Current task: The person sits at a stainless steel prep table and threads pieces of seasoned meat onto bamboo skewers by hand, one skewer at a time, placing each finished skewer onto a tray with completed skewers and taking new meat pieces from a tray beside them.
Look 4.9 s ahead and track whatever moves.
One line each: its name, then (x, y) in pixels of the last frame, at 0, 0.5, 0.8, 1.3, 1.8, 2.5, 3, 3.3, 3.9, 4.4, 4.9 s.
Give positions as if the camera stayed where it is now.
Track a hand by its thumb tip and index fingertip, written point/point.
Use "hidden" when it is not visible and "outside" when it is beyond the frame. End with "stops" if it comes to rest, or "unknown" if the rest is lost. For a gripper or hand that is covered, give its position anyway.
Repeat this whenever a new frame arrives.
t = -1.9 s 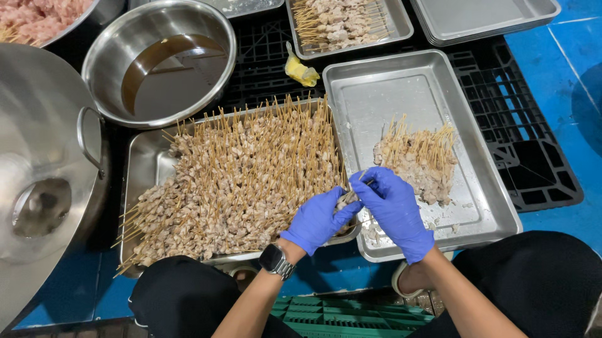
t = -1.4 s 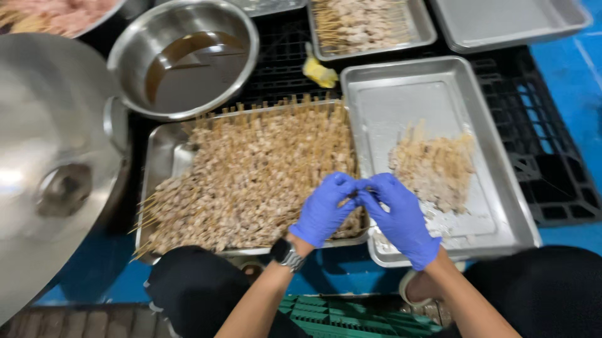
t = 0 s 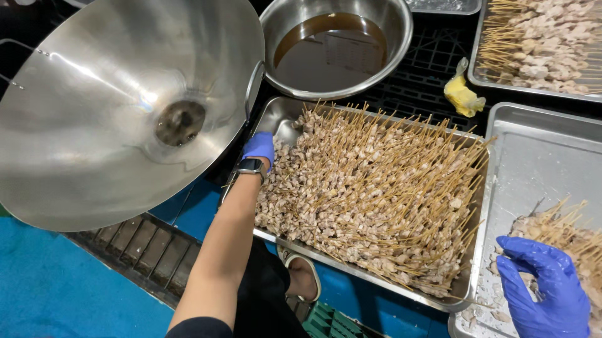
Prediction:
small bunch of meat skewers: hidden hidden hidden hidden hidden hidden (514, 263) (519, 277) (572, 295) (498, 262) (484, 251)
left hand: (269, 134)/(268, 136) (291, 138)/(285, 140) (290, 142)/(283, 144) (286, 144)/(281, 147) (294, 132)/(286, 134) (368, 166)/(357, 148) (386, 168)/(380, 154) (389, 170)/(383, 155) (422, 197)/(424, 180) (502, 280)/(501, 265) (490, 272)/(489, 250)
right hand: (498, 262)/(505, 244) (504, 263)/(511, 246) (501, 262)/(507, 245) (496, 259)/(503, 242) outside (509, 227)/(545, 233) (530, 227)/(537, 241) (525, 240)/(533, 253) outside (543, 267)/(552, 242) (498, 266)/(507, 247)

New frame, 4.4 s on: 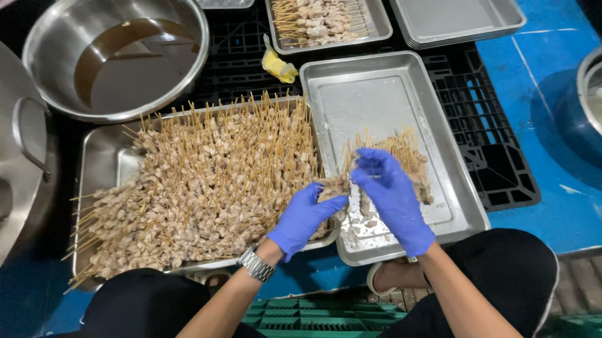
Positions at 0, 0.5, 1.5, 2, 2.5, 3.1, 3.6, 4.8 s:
left hand: (343, 200)/(343, 188) (335, 198)/(330, 182) (329, 195)/(327, 177) (335, 198)/(330, 183) (334, 196)/(327, 178) (327, 192)/(332, 177) (328, 195)/(327, 174) (329, 192)/(325, 161)
right hand: (354, 177)/(355, 156) (340, 191)/(342, 173) (342, 189)/(344, 177) (344, 195)/(346, 176) (343, 191)/(346, 176) (349, 183)/(348, 179) (335, 192)/(337, 186) (323, 204)/(329, 188)

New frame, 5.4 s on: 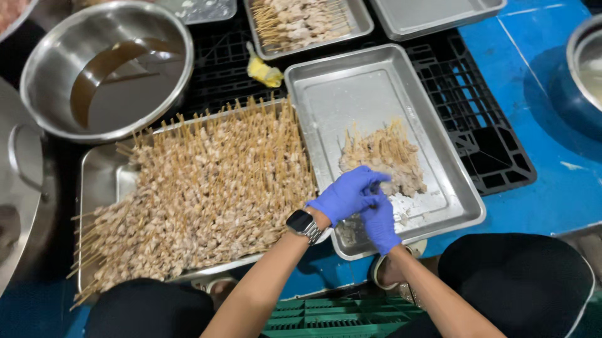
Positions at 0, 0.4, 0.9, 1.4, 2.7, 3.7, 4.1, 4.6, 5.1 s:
small bunch of meat skewers: (344, 201) (355, 205) (366, 209) (360, 212) (369, 201) (373, 202) (389, 189) (102, 174) (135, 185)
left hand: (376, 199)/(384, 179) (372, 198)/(375, 195) (369, 196)/(368, 193) (370, 200)/(368, 194) (357, 180)/(344, 175) (375, 193)/(377, 173) (235, 163)/(229, 148) (248, 246)/(248, 241) (252, 240)/(253, 240)
right hand: (360, 203)/(362, 190) (359, 210)/(362, 198) (369, 206)/(371, 199) (364, 205)/(368, 194) (389, 195)/(388, 195) (382, 192)/(383, 190) (404, 176)/(406, 170) (120, 149)/(119, 142) (136, 177)/(135, 170)

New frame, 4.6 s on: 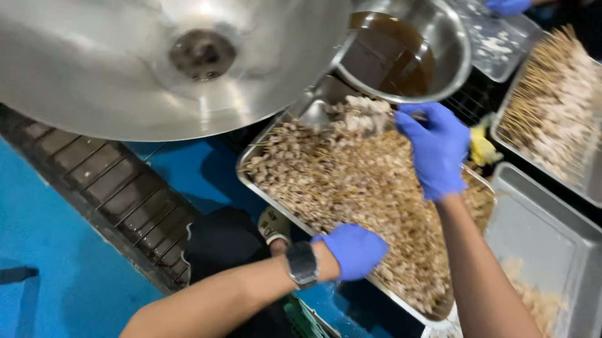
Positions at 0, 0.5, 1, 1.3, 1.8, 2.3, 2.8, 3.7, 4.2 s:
small bunch of meat skewers: (363, 115) (316, 122) hidden hidden hidden hidden hidden hidden hidden
left hand: (368, 261)/(368, 256) (381, 263)/(378, 262) (226, 217)/(228, 213) (56, 215)/(60, 213) (46, 219)/(48, 215) (45, 219)/(48, 214) (42, 218)/(43, 212) (408, 271)/(408, 263) (427, 245)/(422, 237)
right hand: (401, 116)/(404, 111) (325, 119)/(327, 113) (330, 104)/(326, 93) (303, 118)/(297, 110) (314, 106)/(304, 94) (311, 103)/(298, 96) (295, 122)/(294, 117) (303, 118)/(300, 110) (590, 196)/(569, 185)

